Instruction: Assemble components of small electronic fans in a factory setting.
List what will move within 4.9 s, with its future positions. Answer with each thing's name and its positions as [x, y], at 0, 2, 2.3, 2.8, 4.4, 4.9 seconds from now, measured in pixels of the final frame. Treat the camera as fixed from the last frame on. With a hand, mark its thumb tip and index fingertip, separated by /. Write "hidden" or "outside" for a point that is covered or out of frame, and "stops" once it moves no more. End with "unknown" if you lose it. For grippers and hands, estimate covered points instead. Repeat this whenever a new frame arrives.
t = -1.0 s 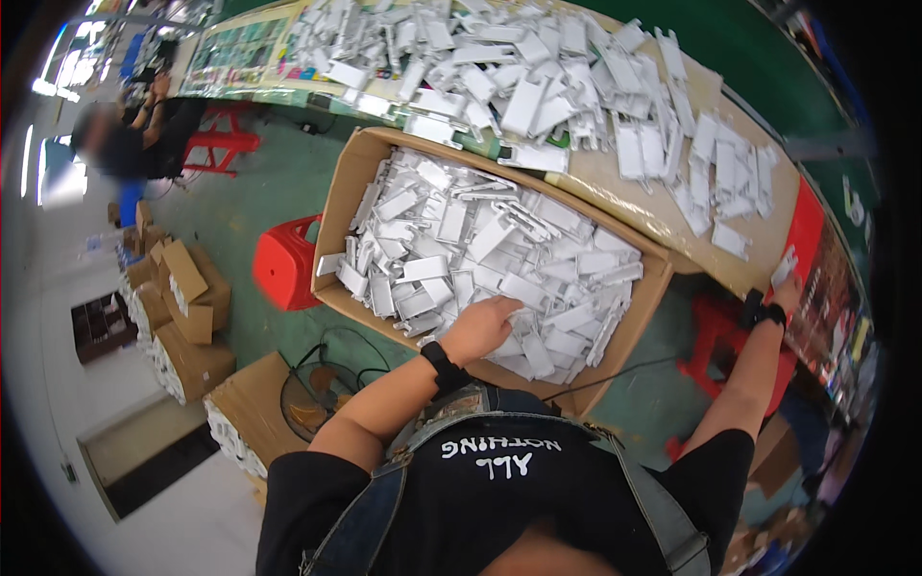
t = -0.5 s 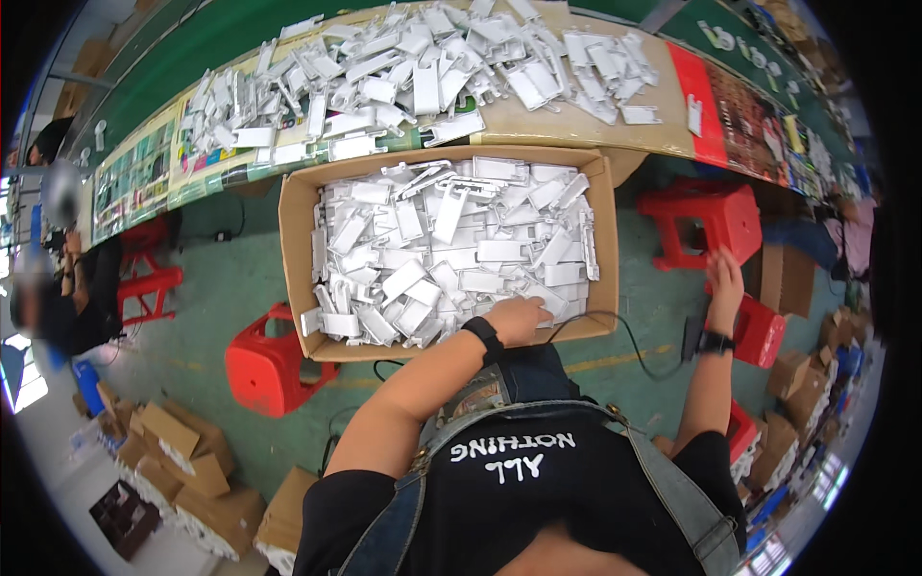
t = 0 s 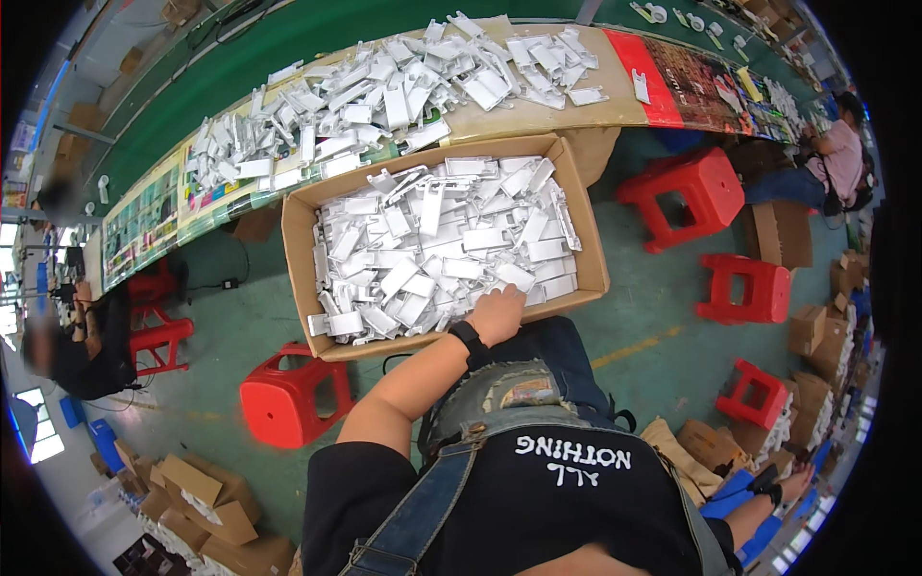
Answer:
white handheld fan with wired battery handle: [655, 13] [637, 12] outside [710, 13] [711, 36] [711, 28]
left hand: [517, 315]/[522, 302] [654, 83]/[646, 83] [652, 50]/[643, 49] [666, 29]/[691, 42] [694, 61]/[687, 59] [696, 56]/[687, 54]
right hand: [808, 468]/[813, 462] [633, 25]/[632, 9] [657, 13]/outside [718, 34]/[694, 14] [712, 52]/[688, 47] [711, 41]/[687, 34]

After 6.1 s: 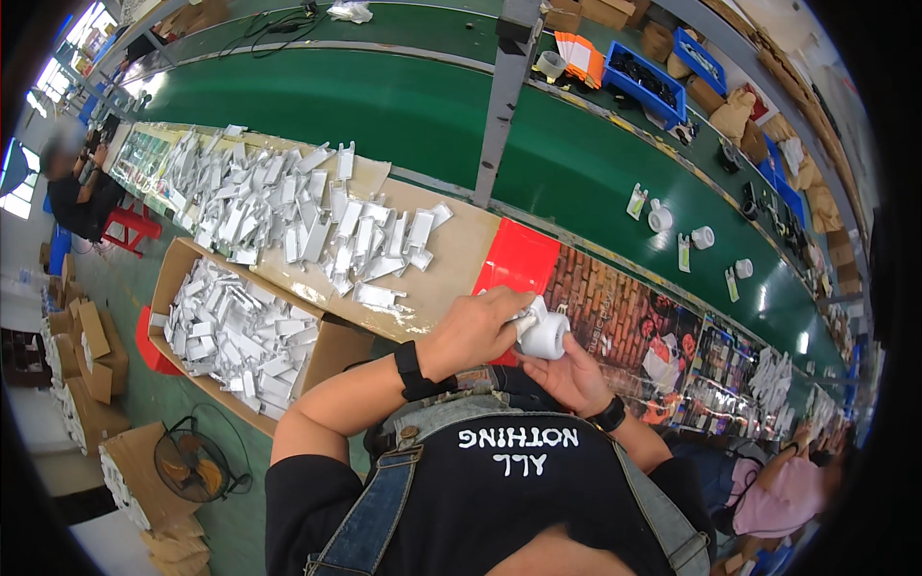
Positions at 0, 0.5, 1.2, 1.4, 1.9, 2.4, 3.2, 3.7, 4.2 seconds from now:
white handheld fan with wired battery handle: [540, 333] [525, 365] [521, 379] [517, 380] [521, 378] [524, 379] [528, 381] [544, 350] [552, 339]
left hand: [512, 323]/[531, 295] [504, 353]/[530, 329] [496, 367]/[530, 342] [501, 362]/[526, 338] [510, 349]/[530, 334] [503, 373]/[520, 354] [518, 363]/[526, 342] [495, 338]/[507, 344] [508, 361]/[512, 359]
right hand: [568, 331]/[535, 324] [538, 367]/[540, 315] [528, 365]/[518, 343] [526, 362]/[516, 342] [534, 355]/[518, 339] [528, 377]/[525, 350] [539, 349]/[530, 344] [548, 374]/[558, 320] [571, 346]/[567, 318]

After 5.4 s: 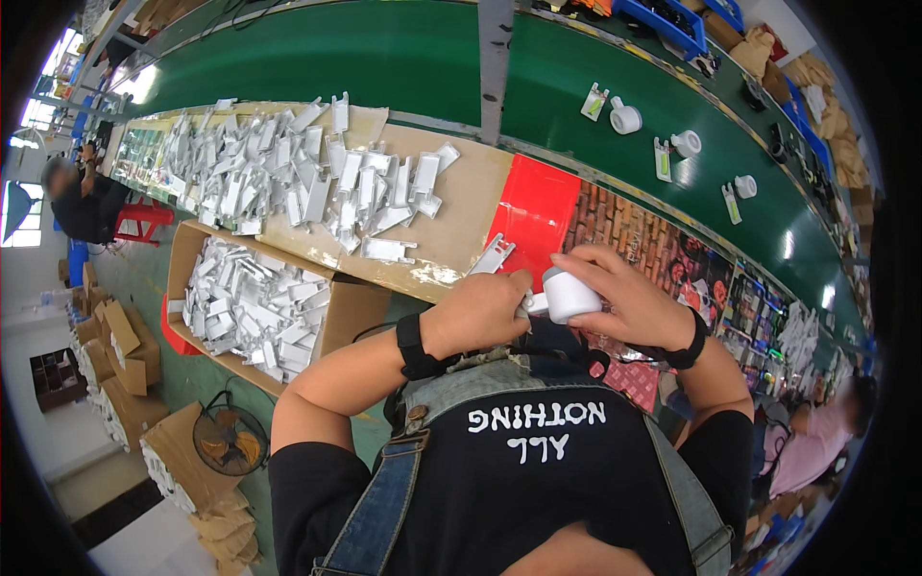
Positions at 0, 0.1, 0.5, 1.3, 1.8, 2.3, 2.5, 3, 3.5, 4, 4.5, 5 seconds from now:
white handheld fan with wired battery handle: [565, 295] [563, 294] [506, 293] [310, 238] [388, 211] [444, 189] [386, 172] [346, 118] [394, 49] [359, 36] stops
white handheld fan with wired battery handle: [624, 118] [624, 118] [624, 118] [624, 118] [624, 118] [624, 118] [624, 118] [624, 118] [624, 118] [586, 117] [557, 220] [554, 264]
white plastic handle cover: [426, 173] [426, 173] [426, 173] [443, 149] [458, 246] [500, 233] [476, 213] [422, 170] [373, 94] [347, 56] stops
left hand: [520, 317]/[514, 296] [519, 316]/[512, 294] [488, 324]/[487, 303] [350, 255]/[363, 238] [416, 229]/[428, 202] [474, 228]/[459, 193] [436, 202]/[429, 172] [395, 155]/[401, 136] [395, 69]/[388, 66] [413, 61]/[411, 54] [479, 182]/[534, 238] [491, 251]/[507, 257]
right hand: [581, 324]/[561, 262] [574, 321]/[552, 259] [529, 318]/[507, 262] [453, 163]/[450, 142] [469, 261]/[447, 209] [491, 253]/[491, 193] [491, 233]/[511, 197] [439, 184]/[464, 195] [563, 131]/[570, 124] [582, 134]/[597, 114] [569, 265]/[575, 192] [583, 285]/[571, 276]

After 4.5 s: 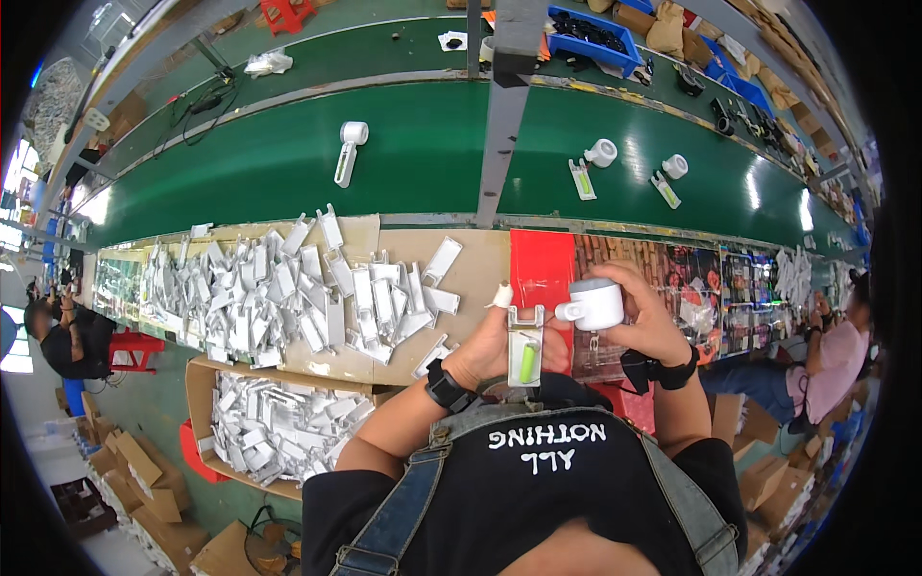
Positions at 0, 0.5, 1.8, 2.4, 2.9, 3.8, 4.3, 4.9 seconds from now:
white handheld fan with wired battery handle: [588, 305] [597, 344] [506, 382] [436, 351] [342, 311] [411, 322] [440, 341] [418, 279]
white plastic handle cover: [444, 258] [444, 258] [444, 258] [444, 258] [459, 276] [491, 345] [502, 340] [501, 300]
left hand: [507, 286]/[566, 320] [537, 345]/[549, 344] [499, 411]/[487, 395] [434, 383]/[448, 380] [370, 324]/[378, 302] [448, 329]/[440, 288] [482, 331]/[453, 299] [458, 289]/[451, 266]
right hand: [604, 335]/[596, 276] [618, 347]/[614, 349] [529, 388]/[496, 355] [454, 308]/[437, 308] [469, 267]/[462, 259] [494, 353]/[485, 315] [506, 352]/[505, 309] [510, 307]/[529, 310]

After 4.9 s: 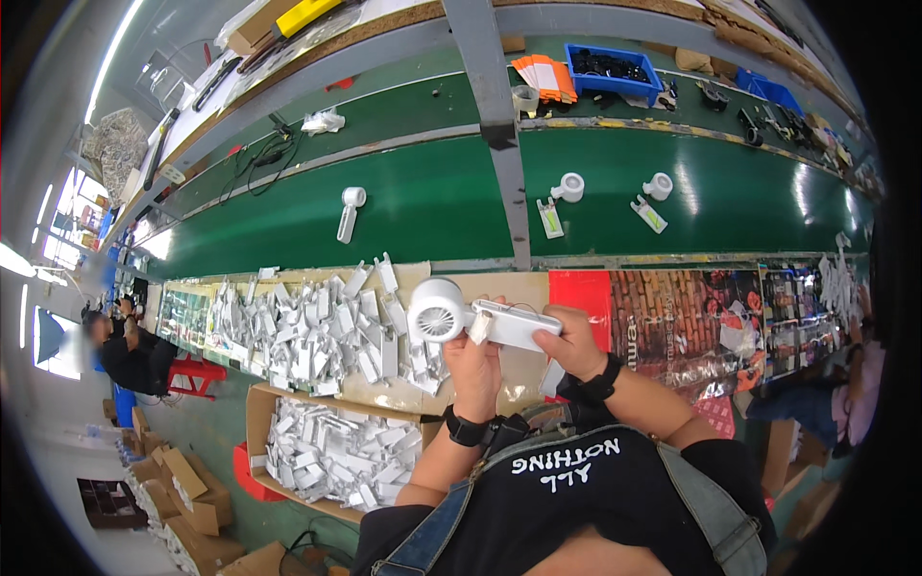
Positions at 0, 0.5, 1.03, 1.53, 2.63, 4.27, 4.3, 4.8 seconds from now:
white handheld fan with wired battery handle: [447, 312] [429, 203] [377, 204] stops
white handheld fan with wired battery handle: [569, 189] [569, 189] [559, 200] [557, 334] [620, 401] [356, 405] [355, 404] [379, 376]
white plastic handle cover: [517, 328] [426, 265] [370, 226] stops
white plastic handle cover: [481, 393] [481, 393] [481, 393] [481, 393] [481, 393] [479, 387] [479, 386] [521, 331]
left hand: [483, 321]/[479, 302] [435, 228]/[426, 225] [444, 248]/[445, 247] [528, 322]/[545, 315] [583, 413]/[582, 405] [409, 404]/[421, 390] [406, 404]/[418, 389] [428, 369]/[432, 347]
right hand: [530, 336]/[551, 339] [542, 246]/[559, 233] [551, 247]/[552, 249] [561, 382]/[565, 356] [636, 369]/[636, 352] [489, 401]/[469, 393] [490, 404]/[469, 400] [542, 343]/[540, 323]

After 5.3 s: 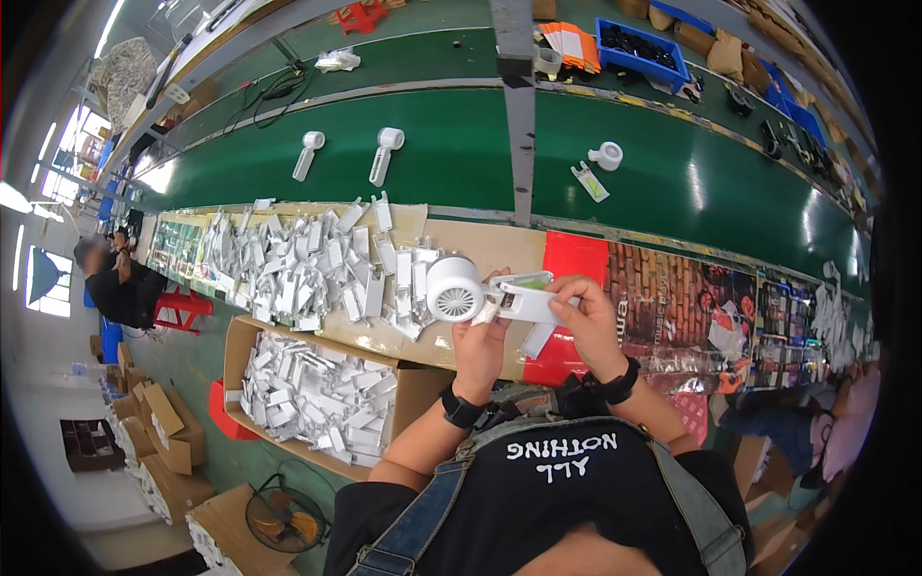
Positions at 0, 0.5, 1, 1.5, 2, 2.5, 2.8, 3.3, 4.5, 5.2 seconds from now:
white handheld fan with wired battery handle: [462, 292] [516, 266] [557, 243] [498, 213] [478, 195] [501, 174] [436, 150] hidden [446, 156] [446, 156]
white handheld fan with wired battery handle: [605, 157] [605, 157] [605, 157] [605, 157] [605, 157] [605, 157] [605, 157] hidden [586, 318] [607, 315]
white plastic handle cover: [530, 304] [547, 299] [548, 292] [516, 251] [511, 251] [515, 260] [458, 211] hidden [436, 178] [436, 178]
left hand: [491, 307]/[489, 275] [517, 297]/[499, 271] [504, 288]/[498, 257] [485, 249]/[495, 242] [477, 250]/[485, 240] [476, 246]/[479, 227] [437, 196]/[432, 187] [427, 174]/[421, 169] [539, 287]/[565, 299] [562, 357]/[565, 347]
right hand: [553, 308]/[559, 300] [564, 294]/[575, 282] [562, 299]/[579, 298] [525, 288]/[537, 264] [533, 251]/[535, 260] [532, 281]/[542, 264] [543, 264]/[544, 256] [538, 199]/[553, 184] [606, 346]/[587, 289] [633, 308]/[618, 299]

